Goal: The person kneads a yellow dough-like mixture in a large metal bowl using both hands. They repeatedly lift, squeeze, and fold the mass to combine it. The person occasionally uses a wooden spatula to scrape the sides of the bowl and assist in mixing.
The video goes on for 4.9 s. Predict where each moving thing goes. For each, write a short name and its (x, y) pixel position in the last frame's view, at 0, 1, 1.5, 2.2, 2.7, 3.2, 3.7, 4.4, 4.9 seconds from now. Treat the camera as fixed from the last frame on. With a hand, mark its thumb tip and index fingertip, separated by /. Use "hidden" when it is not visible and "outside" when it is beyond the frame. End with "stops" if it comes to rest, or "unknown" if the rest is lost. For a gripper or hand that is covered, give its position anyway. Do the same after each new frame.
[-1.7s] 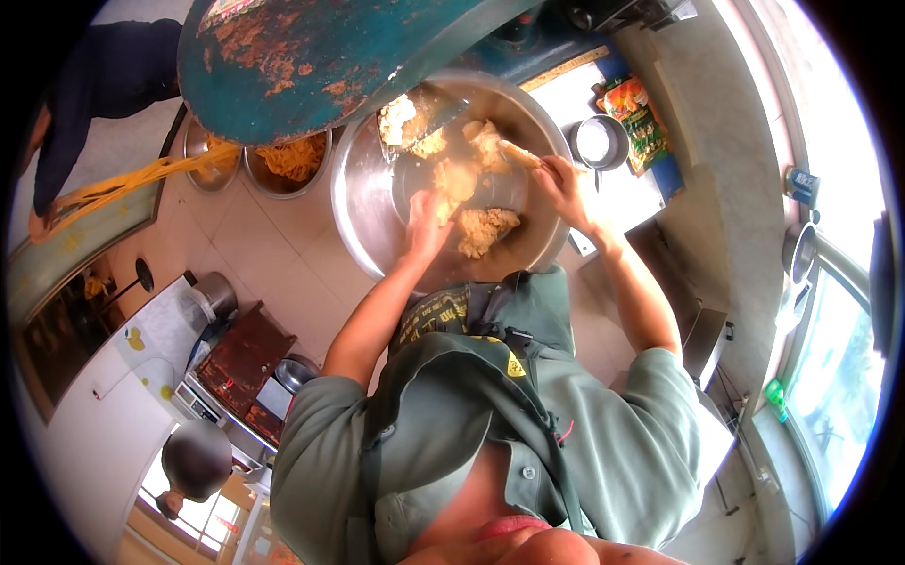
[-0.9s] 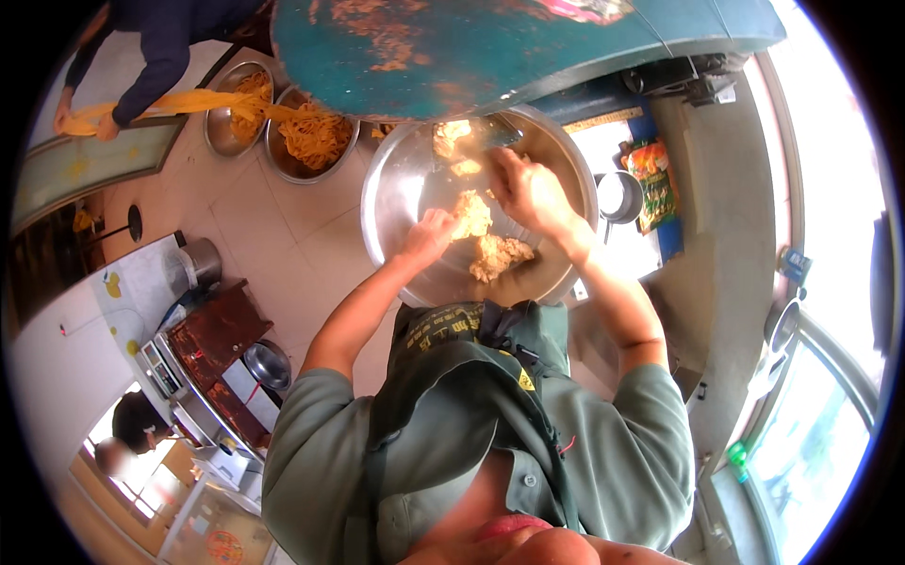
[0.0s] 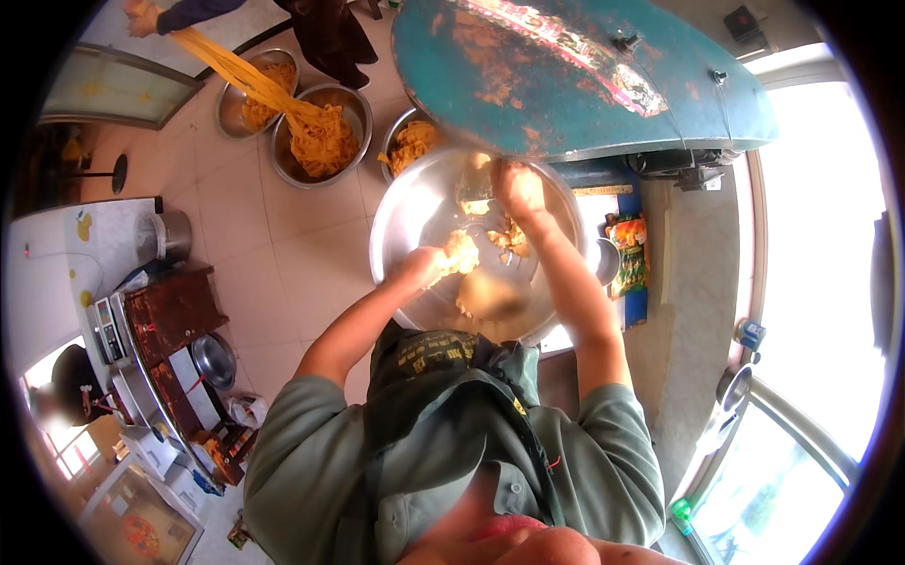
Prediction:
wooden stick spatula: hidden hidden hidden (519, 172) (551, 194) (547, 231) hidden hidden (504, 173)
yellow dough lump: (458, 254) (452, 264) (456, 251) (438, 267) stops
left hand: (435, 268)/(443, 259) (450, 270)/(461, 250) (472, 270)/(462, 240) (488, 182)/(495, 163) (499, 222)/(515, 207) (480, 255)/(484, 238) (460, 267)/(465, 253) (455, 269)/(461, 259) (458, 278)/(473, 265)
right hand: (496, 172)/(503, 164) (493, 173)/(493, 163) (494, 168)/(502, 165) (520, 183)/(507, 171) (562, 212)/(562, 202) (557, 249)/(560, 238) (503, 184)/(512, 186) (489, 172)/(501, 165) (500, 179)/(507, 168)

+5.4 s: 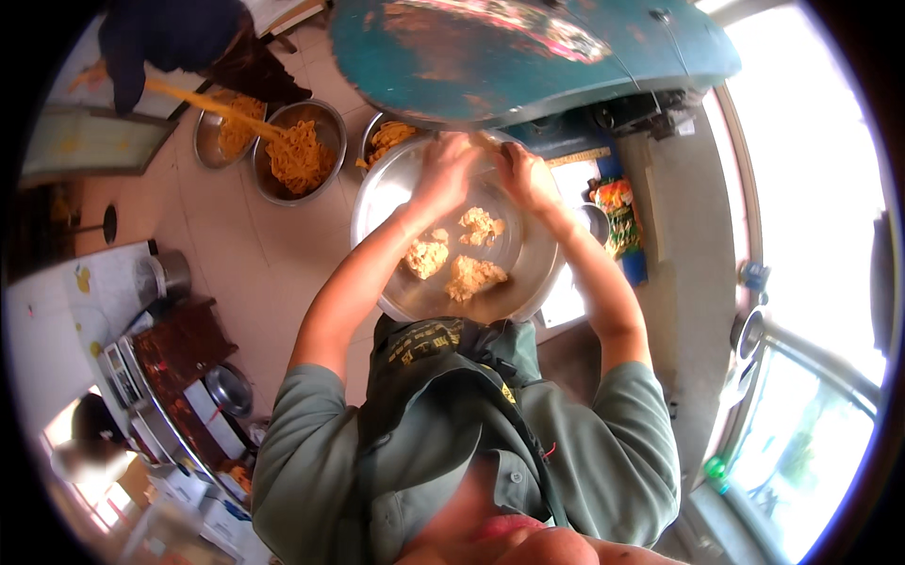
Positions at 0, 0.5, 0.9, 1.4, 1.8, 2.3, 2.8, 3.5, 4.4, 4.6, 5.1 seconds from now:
wooden stick spatula: (491, 144) (526, 218) (528, 214) (527, 214) (533, 215) (532, 209) (534, 202) (497, 178) (476, 141) (473, 141) (467, 141)
large yellow dough lump: (475, 277) (475, 277) (475, 277) (475, 277) (475, 277) (468, 273) (455, 278) stops
left hand: (458, 173)/(474, 153) (439, 203)/(445, 179) (434, 227)/(447, 206) (409, 225)/(392, 213) (485, 190)/(477, 184) (481, 267)/(487, 261) (453, 242)/(460, 229) (430, 228)/(429, 204) (437, 241)/(431, 230) (444, 248)/(437, 242) (436, 259)/(442, 242)
right hand: (500, 160)/(503, 156) (532, 243)/(539, 226) (534, 237)/(542, 222) (535, 237)/(544, 220) (538, 237)/(545, 223) (537, 231)/(546, 217) (541, 222)/(548, 210) (506, 194)/(511, 187) (472, 145)/(480, 142) (467, 140)/(474, 134) (464, 149)/(474, 144)

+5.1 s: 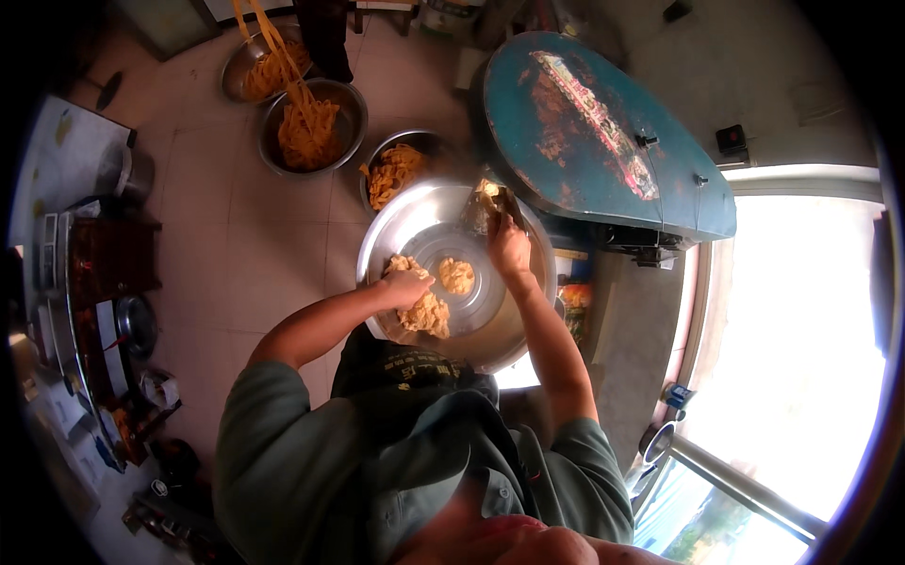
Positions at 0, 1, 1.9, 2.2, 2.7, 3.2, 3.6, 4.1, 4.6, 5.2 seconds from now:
wooden stick spatula: (499, 202) (513, 222) hidden hidden (513, 205) (515, 280) (490, 304) (487, 300) (506, 246) (508, 211)
left hand: (419, 291)/(428, 278) (474, 240)/(487, 230) (430, 277)/(437, 261) (448, 296)/(457, 279) (480, 218)/(504, 198) (451, 287)/(461, 254) (451, 288)/(453, 264) (452, 260)/(444, 248) (390, 298)/(416, 271) (391, 281)/(406, 275)
right hand: (495, 209)/(502, 207) (518, 231)/(521, 222) (501, 205)/(508, 201) (498, 200)/(503, 199) (511, 217)/(514, 220) (518, 298)/(523, 292) (496, 319)/(499, 314) (492, 314)/(496, 311) (510, 265)/(514, 260) (501, 218)/(506, 220)

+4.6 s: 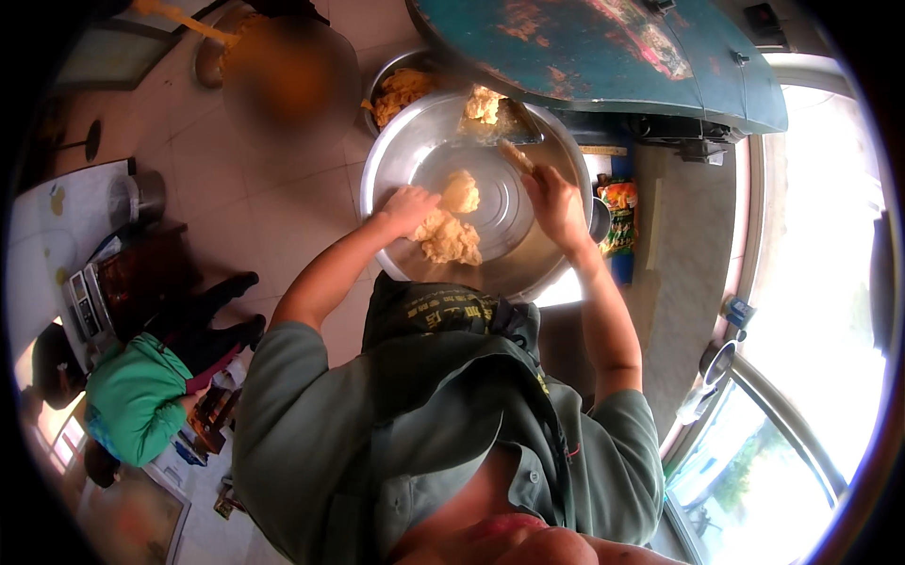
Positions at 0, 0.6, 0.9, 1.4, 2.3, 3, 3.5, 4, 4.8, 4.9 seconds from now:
wooden stick spatula: (519, 158) (517, 117) (515, 113) (507, 112) (530, 136) (554, 175) (497, 101) (519, 114) (512, 114) (511, 114)
large yellow dough lump: (452, 242) (452, 242) (452, 242) (452, 242) (452, 242) (458, 230) (461, 224) (474, 236) (479, 226) (480, 226)
left hand: (413, 233)/(435, 199) (409, 216)/(424, 206) (421, 214)/(437, 196) (459, 224)/(463, 196) (427, 188)/(435, 177) (496, 208)/(494, 200) (494, 252)/(494, 250) (481, 243)/(488, 231) (487, 238)/(494, 219) (490, 231)/(495, 206)
right hand: (527, 180)/(532, 173) (509, 125)/(518, 127) (514, 122)/(519, 107) (510, 121)/(510, 111) (543, 157)/(549, 145) (560, 197)/(566, 186) (501, 122)/(511, 118) (518, 121)/(525, 119) (500, 109)/(508, 106) (505, 118)/(513, 113)

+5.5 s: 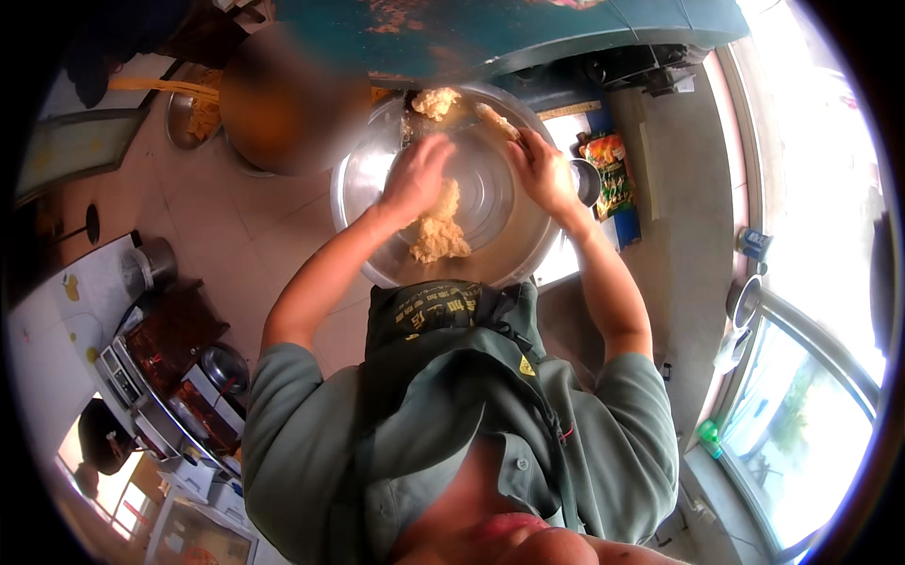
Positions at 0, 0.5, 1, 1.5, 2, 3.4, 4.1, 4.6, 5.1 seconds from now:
wooden stick spatula: (499, 123) (508, 174) (504, 182) (495, 148) (456, 103) (447, 95) (450, 91) (457, 95) (465, 100)
left hand: (443, 174)/(454, 153) (481, 220)/(482, 208) (489, 218)/(493, 211) (439, 266)/(447, 261) (450, 253)/(461, 228) (443, 219)/(439, 193) (450, 221)/(448, 192) (448, 224)/(439, 189) (454, 230)/(447, 198)
right hand: (512, 146)/(518, 138) (521, 196)/(524, 188) (515, 203)/(520, 191) (506, 169)/(511, 164) (453, 114)/(450, 104) (441, 99)/(451, 92) (447, 99)/(454, 88) (429, 100)/(440, 93) (445, 100)/(441, 89)

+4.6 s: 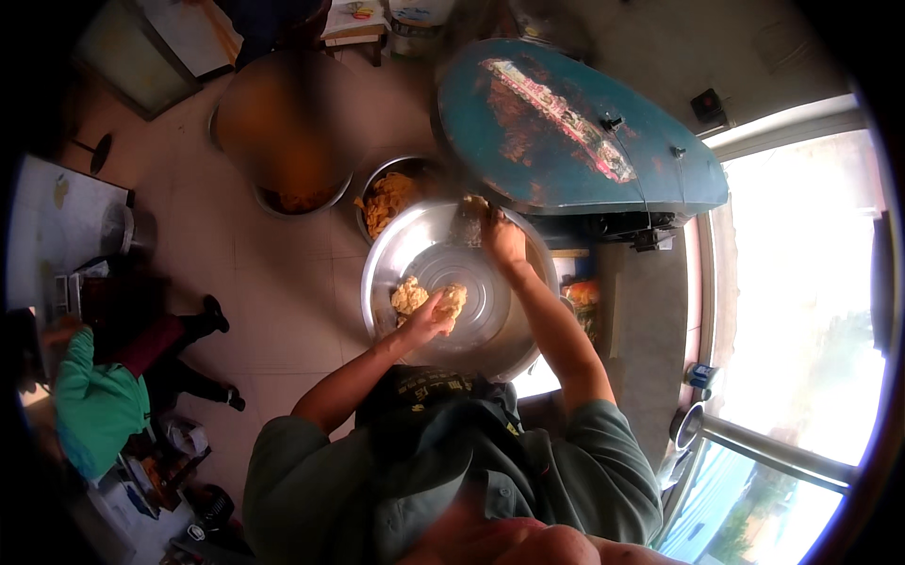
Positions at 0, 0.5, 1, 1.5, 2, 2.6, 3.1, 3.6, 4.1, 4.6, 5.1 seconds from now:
wooden stick spatula: (498, 217) (504, 223) (510, 229) (506, 222) (518, 252) (506, 246) (499, 226) (500, 223) (497, 220) (486, 216) (489, 222)
yellow dough lump: (409, 295) (409, 295) (409, 295) (409, 295) (409, 295) (413, 298) (412, 276) stops
small yellow dough lump: (459, 304) (459, 304) (459, 304) (459, 304) (459, 304) (459, 304) (459, 304) (456, 323) (450, 308) (443, 300) (443, 300)
left hand: (452, 320)/(450, 290) (455, 328)/(455, 299) (470, 287)/(467, 253) (456, 283)/(465, 264) (437, 321)/(448, 301) (415, 306)/(414, 288) (418, 292)/(432, 269) (456, 328)/(470, 318) (455, 314)/(451, 293) (428, 338)/(432, 314) (428, 331)/(434, 312)
right hand: (477, 213)/(484, 210) (485, 217)/(483, 207) (508, 239)/(512, 223) (507, 235)/(513, 238) (523, 265)/(529, 260) (513, 255)/(515, 246) (503, 233)/(494, 215) (502, 228)/(502, 219) (495, 222)/(502, 223) stops

